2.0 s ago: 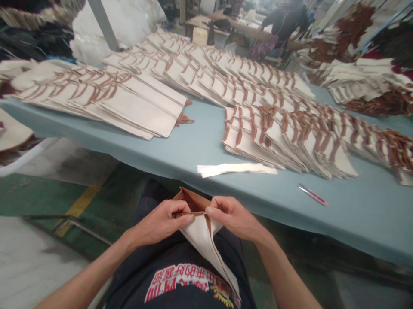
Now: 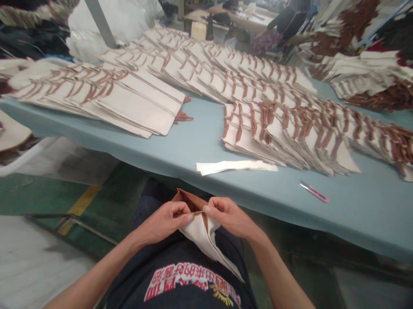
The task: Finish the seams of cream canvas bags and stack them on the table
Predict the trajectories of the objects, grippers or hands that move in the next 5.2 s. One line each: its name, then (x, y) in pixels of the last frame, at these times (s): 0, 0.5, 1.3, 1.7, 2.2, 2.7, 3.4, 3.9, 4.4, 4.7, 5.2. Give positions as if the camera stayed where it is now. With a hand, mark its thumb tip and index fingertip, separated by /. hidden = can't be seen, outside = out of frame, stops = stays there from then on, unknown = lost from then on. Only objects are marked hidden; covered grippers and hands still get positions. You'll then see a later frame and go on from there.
cream canvas bag with brown lining: (204, 232) (204, 233) (199, 237) (199, 237) (199, 238) (194, 237) (207, 231) (200, 252) (198, 256) (197, 245) (199, 230)
left hand: (197, 217)/(184, 224) (197, 217)/(185, 223) (182, 197)/(179, 207) (183, 195)/(179, 204) (183, 196)/(179, 205) (185, 199)/(182, 212) (196, 219)/(191, 226) (200, 217)/(174, 232) (192, 229)/(168, 243) (189, 223)/(165, 235) (187, 218)/(177, 230)
right hand: (203, 207)/(214, 219) (203, 208)/(213, 219) (190, 210)/(204, 222) (190, 211)/(205, 222) (191, 213)/(204, 223) (189, 214)/(203, 224) (203, 205)/(214, 220) (193, 221)/(208, 232) (189, 222)/(199, 236) (188, 217)/(200, 225) (188, 210)/(194, 217)

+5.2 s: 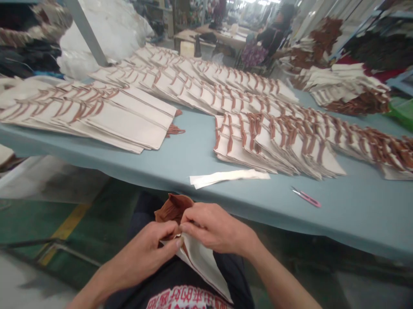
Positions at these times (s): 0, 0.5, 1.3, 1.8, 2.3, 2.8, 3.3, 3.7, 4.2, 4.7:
cream canvas bag with brown lining: (195, 251) (186, 234) (174, 239) (197, 232) (198, 231) (197, 229) (196, 233) (210, 263) (199, 274) (199, 279)
white fabric strip: (230, 175) (232, 174) (229, 175) (228, 169) (268, 172) (329, 170) (241, 193) (208, 225) (193, 242) (181, 249)
left hand: (182, 238)/(172, 253) (179, 232)/(175, 244) (169, 209)/(170, 200) (206, 195)/(208, 176) (203, 195)/(206, 176) (204, 193)/(207, 173) (209, 219)/(214, 223) (210, 232)/(217, 212) (220, 241)/(217, 261) (210, 249)/(218, 247)
right hand: (183, 229)/(190, 237) (197, 182)/(201, 181) (202, 167)/(208, 177) (239, 152)/(238, 163) (302, 145)/(306, 160) (354, 139)/(360, 156) (287, 134)/(272, 177) (254, 180)/(240, 210) (215, 232)/(210, 219) (187, 240)/(187, 247)

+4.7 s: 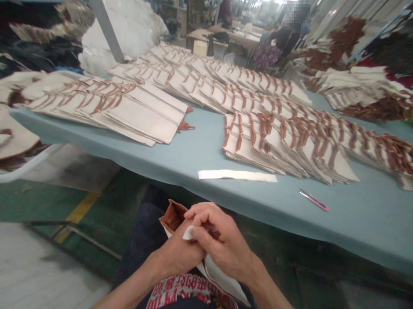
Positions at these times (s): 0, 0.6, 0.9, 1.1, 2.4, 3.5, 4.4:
cream canvas bag with brown lining: (205, 263) (182, 251) (179, 254) (182, 249) (181, 226) (180, 223) (183, 229)
white fabric strip: (190, 233) (197, 247) (195, 249) (197, 248) (191, 214) (188, 209) (189, 213)
left hand: (216, 237)/(224, 237) (176, 262)/(176, 223) (166, 267)/(165, 273) (175, 253)/(175, 268) (178, 200)/(182, 218) (185, 211)/(184, 219) (183, 212)/(187, 222)
right hand: (196, 225)/(196, 231) (195, 230)/(196, 238) (193, 231)/(195, 239) (194, 229)/(195, 238) (194, 206)/(192, 213) (192, 206)/(191, 214) (193, 212)/(192, 219)

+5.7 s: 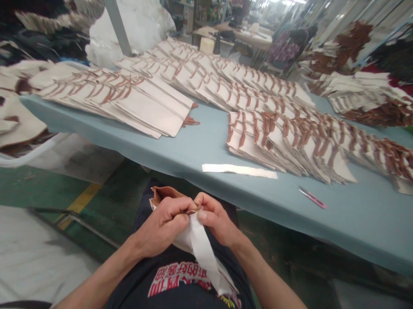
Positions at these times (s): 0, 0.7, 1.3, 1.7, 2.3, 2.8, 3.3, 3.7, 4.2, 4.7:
cream canvas bag with brown lining: (187, 233) (186, 237) (193, 235) (197, 232) (188, 239) (196, 229) (201, 237) (224, 244) (229, 221) (218, 210)
white fabric strip: (203, 251) (190, 261) (194, 263) (203, 267) (205, 273) (225, 291) (221, 284) (259, 253) (258, 231) (244, 225)
left hand: (188, 218)/(192, 230) (182, 229)/(185, 241) (194, 231)/(173, 243) (195, 225)/(181, 242) (197, 237)/(177, 252) (235, 265)/(208, 284) (230, 258)/(198, 259) (183, 194)/(185, 220) (212, 209)/(210, 219) (228, 222)/(213, 231)
right hand: (195, 212)/(198, 212) (187, 222)/(200, 224) (186, 234)/(202, 235) (198, 216)/(202, 232) (196, 229)/(202, 236) (209, 259)/(222, 245) (208, 241)/(222, 254) (251, 202)/(252, 222) (252, 187)/(251, 205) (249, 200)/(250, 213)

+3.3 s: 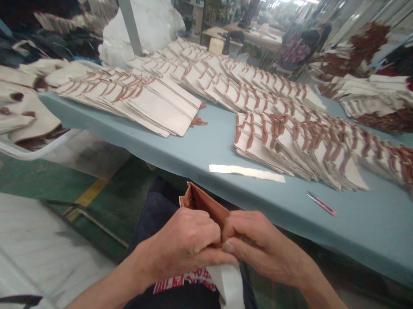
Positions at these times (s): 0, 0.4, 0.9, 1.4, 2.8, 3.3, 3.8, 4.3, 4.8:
cream canvas bag with brown lining: (212, 236) (236, 244) (239, 222) (227, 210) (216, 225) (216, 230) (215, 224) (216, 250) (229, 210)
white fabric strip: (232, 285) (273, 256) (269, 235) (253, 227) (221, 251) (223, 268) hidden hidden hidden
left hand: (243, 259)/(208, 258) (194, 193)/(194, 219) (222, 210)/(218, 219) (238, 224)/(222, 232) (218, 206)/(204, 225) (229, 239)/(208, 246) (245, 286)/(226, 291) (193, 235)/(193, 261) (219, 216)/(217, 219)
right hand: (219, 240)/(232, 255) (265, 204)/(264, 225) (265, 190)/(262, 208) (259, 202)/(259, 215) (225, 218)/(231, 233) (232, 238)/(233, 238) unknown

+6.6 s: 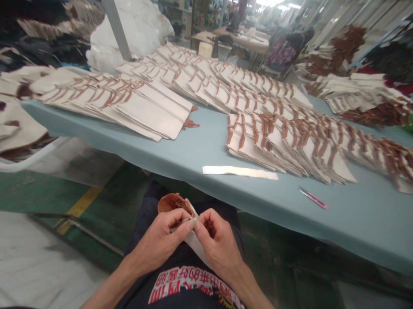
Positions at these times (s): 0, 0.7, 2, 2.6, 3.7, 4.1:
cream canvas bag with brown lining: (190, 227) (184, 225) (185, 213) (199, 216) (210, 220) (209, 219)
white fabric strip: hidden hidden hidden (164, 199) (175, 197) (178, 196)
white fabric strip: (240, 172) (240, 172) (237, 167) (238, 168) (243, 165) (263, 168)
left hand: (194, 220)/(186, 235) (192, 203)/(193, 217) (189, 201)/(189, 214) (205, 186)/(208, 173) (218, 184)/(216, 167) (214, 184)/(216, 168)
right hand: (193, 221)/(198, 232) (191, 218)/(196, 232) (208, 176)/(210, 174) (214, 166)/(213, 174) (239, 160)/(235, 168) (289, 161)/(285, 163)

